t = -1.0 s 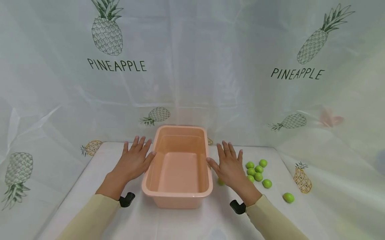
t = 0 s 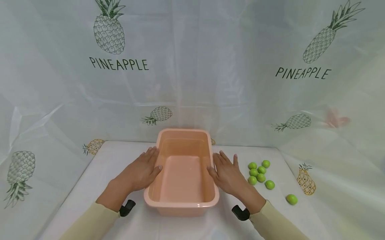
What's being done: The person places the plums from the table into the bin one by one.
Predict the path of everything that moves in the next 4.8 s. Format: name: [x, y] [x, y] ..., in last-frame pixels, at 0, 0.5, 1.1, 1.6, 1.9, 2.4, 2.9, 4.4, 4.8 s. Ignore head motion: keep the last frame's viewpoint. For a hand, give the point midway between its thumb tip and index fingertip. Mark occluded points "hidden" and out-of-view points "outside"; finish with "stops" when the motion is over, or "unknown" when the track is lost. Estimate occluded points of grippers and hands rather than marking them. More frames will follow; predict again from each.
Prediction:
peach plastic bin: [183, 171] [184, 181] [184, 182] [186, 180] stops
green plum: [224, 181] [224, 181] [224, 181] [224, 181] [224, 181] [224, 181] [224, 180] [189, 162] [181, 169]
left hand: [158, 160] [158, 170] [157, 171] [159, 168] [159, 162] stops
right hand: [211, 162] [213, 171] [214, 172] [217, 169] [233, 168] [231, 179] [227, 183] [192, 165] [183, 172]

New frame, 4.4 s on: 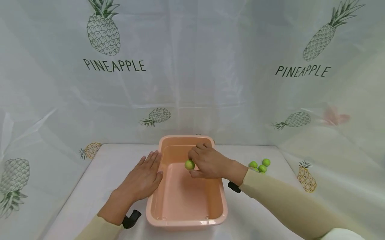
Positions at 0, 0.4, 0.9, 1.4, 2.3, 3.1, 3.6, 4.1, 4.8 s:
green plum: [189, 165] [182, 172] [180, 177] [183, 178] [181, 177] [184, 187] stops
right hand: [193, 167] [184, 174] [183, 180] [186, 180] [185, 179] [184, 171] [207, 156] [243, 166] [293, 194]

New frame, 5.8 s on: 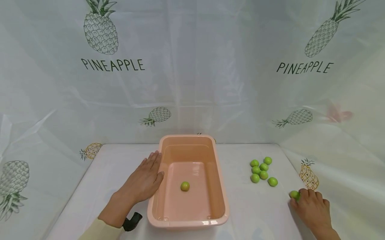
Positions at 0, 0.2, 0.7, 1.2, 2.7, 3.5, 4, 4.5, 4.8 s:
green plum: [294, 195] [294, 195] [286, 179] [272, 171] [233, 154] [196, 159] [186, 164] [186, 164] [187, 175]
right hand: [303, 201] [303, 201] [293, 185] [278, 176] [239, 157] [199, 162] [189, 166] stops

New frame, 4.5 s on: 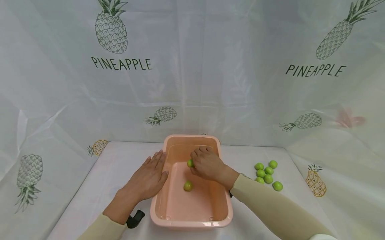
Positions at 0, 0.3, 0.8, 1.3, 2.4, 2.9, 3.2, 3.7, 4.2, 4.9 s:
green plum: [191, 163] [192, 175] stops
green plum: [277, 186] [277, 186] [277, 186] [277, 186] [277, 186] [278, 187] [278, 187] [278, 185] [279, 181] [263, 173]
right hand: [195, 166] [195, 166] [196, 161] [220, 152] [283, 184] [284, 189] [285, 189] [285, 188] [286, 186] [271, 175]

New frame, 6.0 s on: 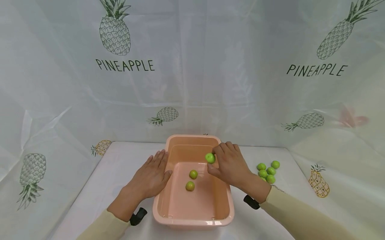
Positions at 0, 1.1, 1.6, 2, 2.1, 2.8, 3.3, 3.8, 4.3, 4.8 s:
green plum: [210, 158] [201, 166] [204, 171] stops
right hand: [214, 161] [205, 170] [206, 171] [207, 168] [207, 168] [252, 156] [270, 173] [267, 183] [268, 186] [264, 186]

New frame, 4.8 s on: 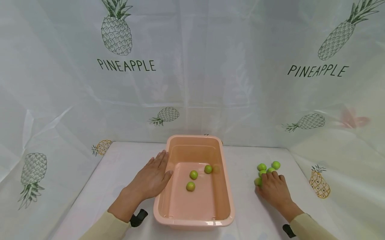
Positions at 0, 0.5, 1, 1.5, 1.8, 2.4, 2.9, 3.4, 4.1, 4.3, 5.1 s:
green plum: [258, 181] [247, 177] [241, 172] [241, 167] [241, 162] [214, 156] [202, 167] [201, 174] [199, 184] stops
right hand: [265, 187] [252, 181] [247, 175] [247, 171] [247, 165] [218, 160] [206, 171] [208, 172] [209, 168] [211, 163] [263, 167]

